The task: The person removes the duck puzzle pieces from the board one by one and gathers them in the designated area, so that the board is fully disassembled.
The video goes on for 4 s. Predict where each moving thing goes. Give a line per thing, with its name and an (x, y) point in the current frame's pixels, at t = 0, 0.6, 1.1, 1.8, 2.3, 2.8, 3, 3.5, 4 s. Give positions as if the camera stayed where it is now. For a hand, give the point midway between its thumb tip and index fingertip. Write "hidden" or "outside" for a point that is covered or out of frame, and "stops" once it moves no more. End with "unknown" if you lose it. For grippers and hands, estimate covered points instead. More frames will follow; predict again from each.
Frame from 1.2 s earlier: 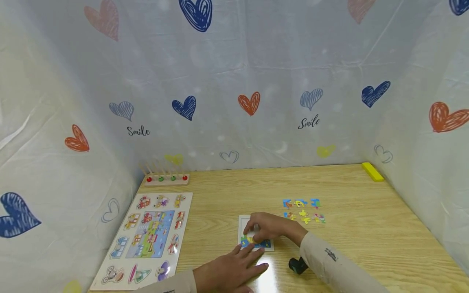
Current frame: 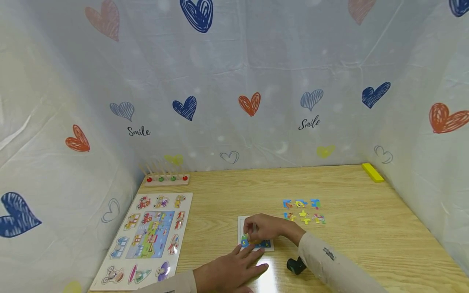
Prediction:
blue and green corner puzzle piece: (245, 239) (246, 234) (252, 224) (274, 222) (295, 223) (305, 229) (300, 231) (294, 234) (294, 235)
right hand: (247, 238) (244, 232) (253, 225) (272, 220) (294, 220) (304, 224) (299, 227) (290, 231) (293, 238)

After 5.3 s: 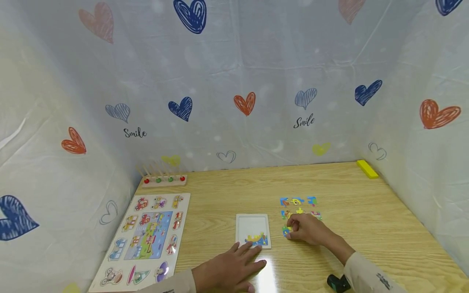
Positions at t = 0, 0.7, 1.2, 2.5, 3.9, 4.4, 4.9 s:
left hand: (260, 276) (265, 278) (269, 279) stops
right hand: (286, 233) (283, 226) (271, 223) (254, 229) (252, 241) stops

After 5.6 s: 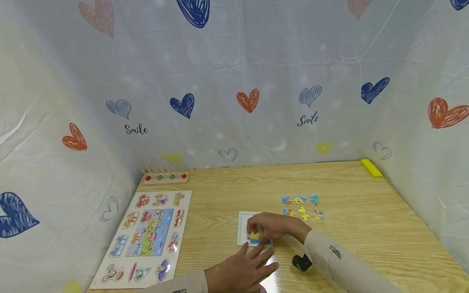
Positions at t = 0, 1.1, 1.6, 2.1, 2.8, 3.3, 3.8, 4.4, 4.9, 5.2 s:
yellow and blue edge puzzle piece: (254, 238) (254, 237) (255, 237) (254, 237) (254, 237) (254, 238) (255, 235) (269, 223) (292, 225) (300, 229)
right hand: (253, 240) (250, 237) (249, 237) (248, 237) (249, 238) (248, 238) (250, 233) (266, 226) (288, 226) (298, 229)

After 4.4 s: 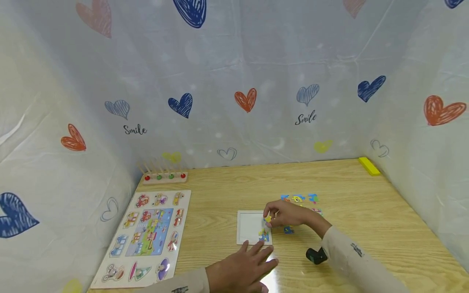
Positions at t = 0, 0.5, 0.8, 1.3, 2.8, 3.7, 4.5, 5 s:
yellow and blue edge puzzle piece: (267, 221) (290, 223) (299, 227) (305, 227) stops
left hand: (273, 276) (273, 275) (273, 275) (273, 275) (270, 274) (247, 245) unknown
right hand: (265, 224) (286, 224) (296, 227) (303, 229) (299, 225) (266, 231) (260, 238) (259, 237)

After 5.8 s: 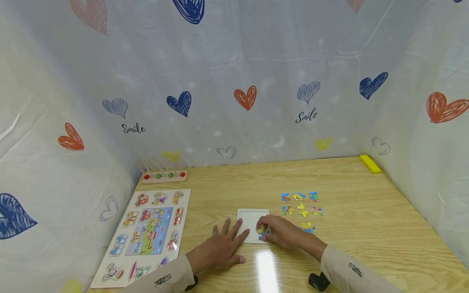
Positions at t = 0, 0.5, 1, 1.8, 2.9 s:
blue and yellow corner puzzle piece: (262, 233) (266, 230) (294, 223) (327, 227) hidden
right hand: (258, 235) (262, 229) (291, 222) (326, 224) unknown

